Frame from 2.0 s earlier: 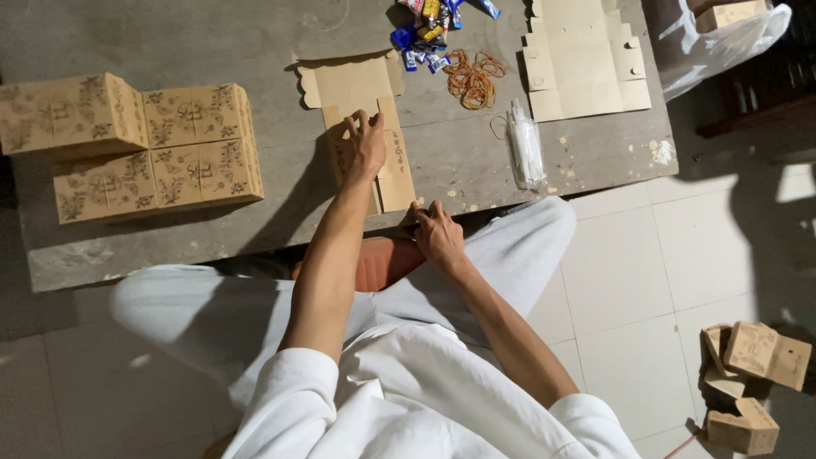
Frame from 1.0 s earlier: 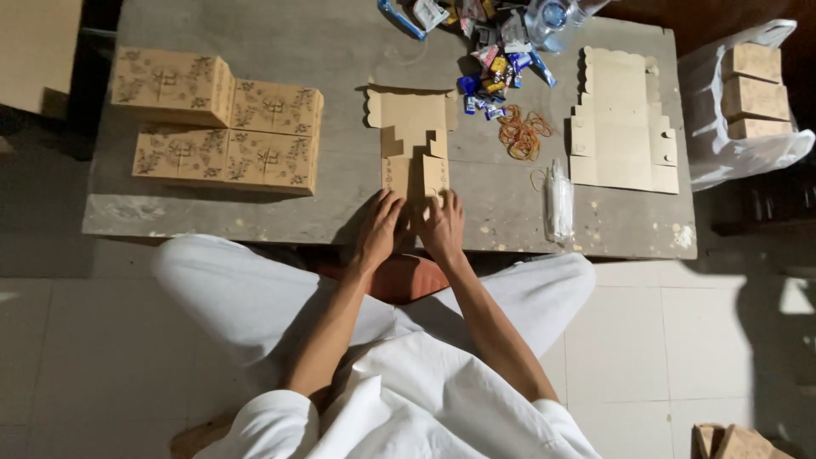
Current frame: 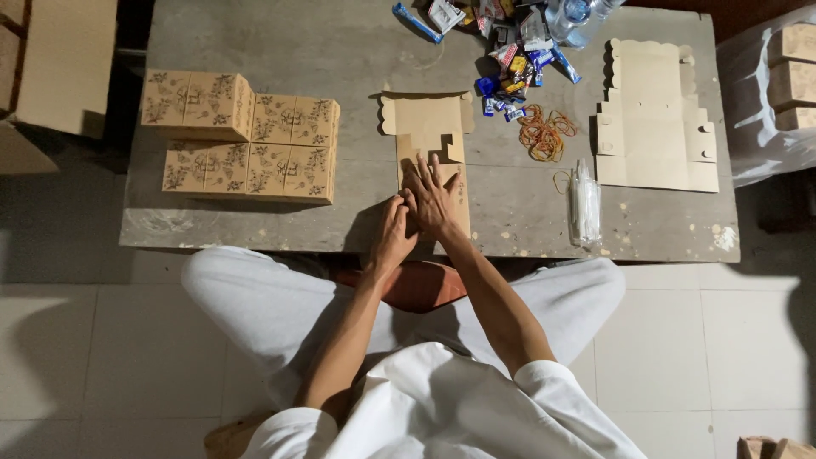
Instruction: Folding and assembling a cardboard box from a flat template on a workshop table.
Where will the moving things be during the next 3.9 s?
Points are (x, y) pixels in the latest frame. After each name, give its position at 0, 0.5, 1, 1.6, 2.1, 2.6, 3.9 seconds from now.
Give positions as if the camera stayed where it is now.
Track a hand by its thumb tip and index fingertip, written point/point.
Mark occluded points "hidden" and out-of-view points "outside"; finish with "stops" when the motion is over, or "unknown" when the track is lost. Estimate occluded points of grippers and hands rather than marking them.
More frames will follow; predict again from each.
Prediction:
brown cardboard box template: (428, 167) (428, 166) (431, 164) (431, 164) (431, 163) (441, 183) (462, 201)
left hand: (418, 232)/(409, 213) (402, 191)/(401, 171) (391, 161)/(393, 138) (404, 215)/(403, 198) (406, 252)/(407, 237) (411, 249)/(420, 236) (409, 240)/(404, 232)
right hand: (404, 189)/(404, 164) (404, 189)/(406, 163) (406, 189)/(407, 162) (410, 190)/(410, 164) (408, 194)/(408, 167) (422, 223)/(418, 204) (440, 247)/(444, 234)

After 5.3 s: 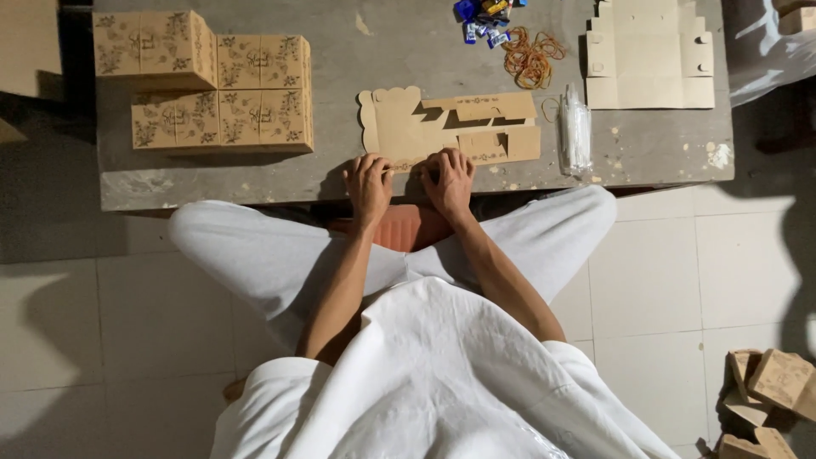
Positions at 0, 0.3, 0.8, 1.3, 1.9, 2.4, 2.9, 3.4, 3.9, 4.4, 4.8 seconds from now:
left hand: (392, 174)/(390, 169) (383, 172)/(391, 169) (385, 173)/(393, 167) (382, 171)/(391, 167) (409, 172)/(389, 168) (416, 172)/(388, 165) (383, 170)/(377, 171) (381, 168)/(377, 173) (381, 180)/(378, 180) (376, 181)/(376, 176) (376, 175)/(371, 163)
right hand: (422, 171)/(435, 165) (420, 171)/(434, 164) (402, 174)/(435, 145) (423, 168)/(439, 143) (434, 166)/(442, 150) (435, 167)/(441, 151) (438, 164)/(443, 151) (412, 173)/(443, 134) (430, 169)/(429, 154) (412, 168)/(431, 153) (411, 169)/(419, 167)

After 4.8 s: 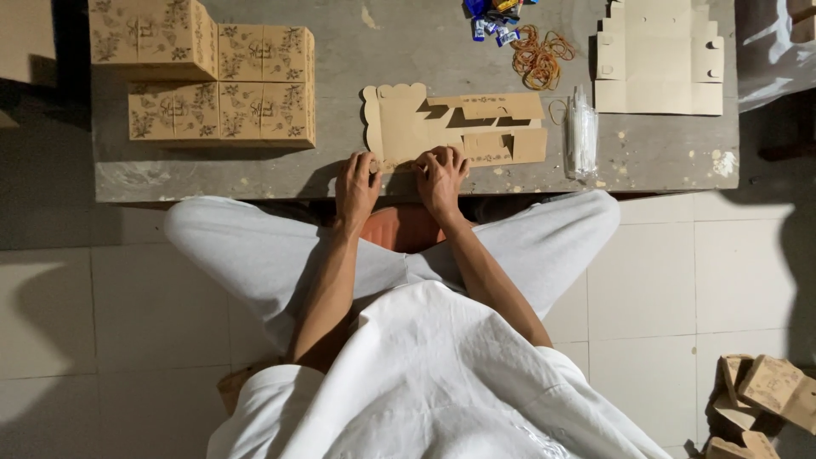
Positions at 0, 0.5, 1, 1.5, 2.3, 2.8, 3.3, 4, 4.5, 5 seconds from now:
left hand: (379, 173)/(374, 161) (382, 171)/(379, 169) (386, 171)/(379, 170) (373, 171)/(378, 170) (385, 168)/(379, 170) (383, 162)/(380, 131) (391, 153)/(408, 86) (390, 154)/(415, 88) (394, 147)/(406, 107) (395, 135)/(407, 104)
right hand: (414, 168)/(423, 166) (412, 165)/(422, 166) (413, 164)/(422, 166) (413, 165)/(423, 164) (413, 163)/(422, 163) (424, 160)/(427, 138) (421, 161)/(430, 94) (423, 157)/(425, 84) (418, 160)/(409, 89) (417, 157)/(412, 89)

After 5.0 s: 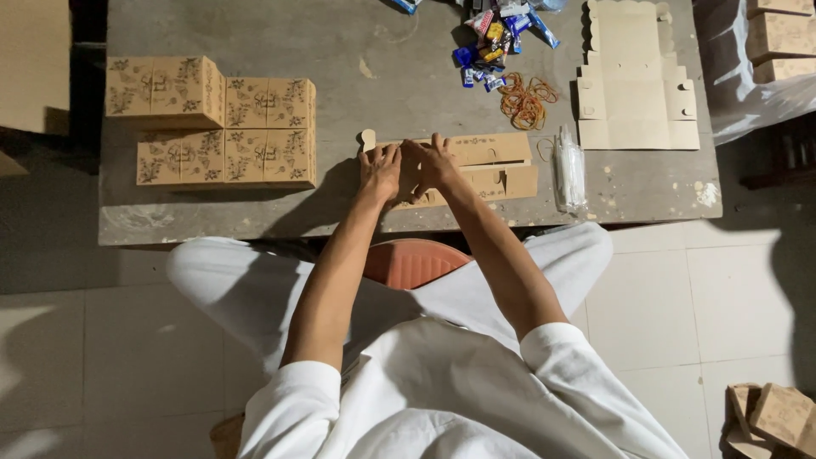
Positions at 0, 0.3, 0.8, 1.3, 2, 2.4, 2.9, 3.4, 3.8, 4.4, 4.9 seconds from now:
left hand: (389, 180)/(399, 152) (386, 187)/(399, 152) (395, 177)/(410, 144) (397, 166)/(412, 144) (369, 172)/(372, 151) (373, 172)/(372, 150) (365, 168)/(377, 150) (368, 172)/(374, 151) (369, 173)/(373, 150) (398, 168)/(409, 148) (374, 164)/(377, 147)
right hand: (410, 200)/(404, 138) (413, 204)/(415, 141) (411, 202)/(415, 142) (411, 201)/(414, 141) (410, 203)/(415, 142) (410, 204)/(397, 137) (413, 197)/(389, 146) (411, 204)/(410, 147) (413, 201)/(418, 145) stops

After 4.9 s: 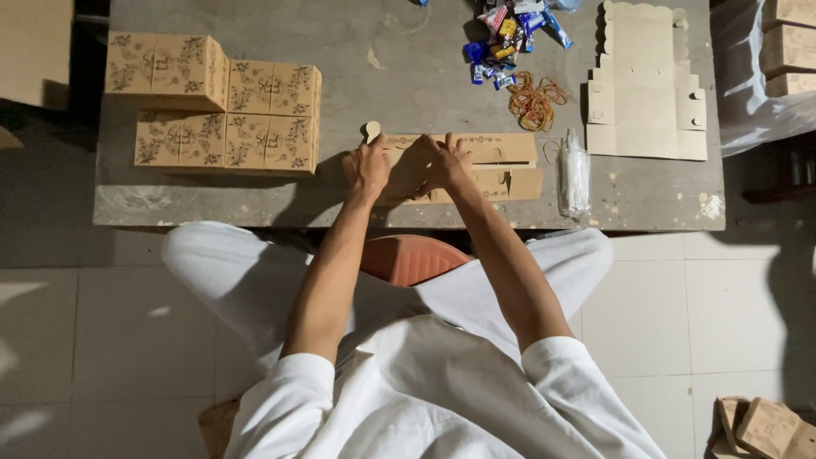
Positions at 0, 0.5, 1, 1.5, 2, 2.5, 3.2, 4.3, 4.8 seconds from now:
left hand: (382, 154)/(386, 138) (375, 150)/(362, 124) (376, 153)/(375, 147) (379, 152)/(378, 147) (379, 153)/(382, 146) (380, 151)/(384, 139) (373, 152)/(377, 144) stops
right hand: (417, 198)/(424, 135) (418, 197)/(426, 137) (419, 196)/(427, 137) (418, 199)/(418, 150) (409, 168)/(388, 139) (406, 167)/(395, 147) stops

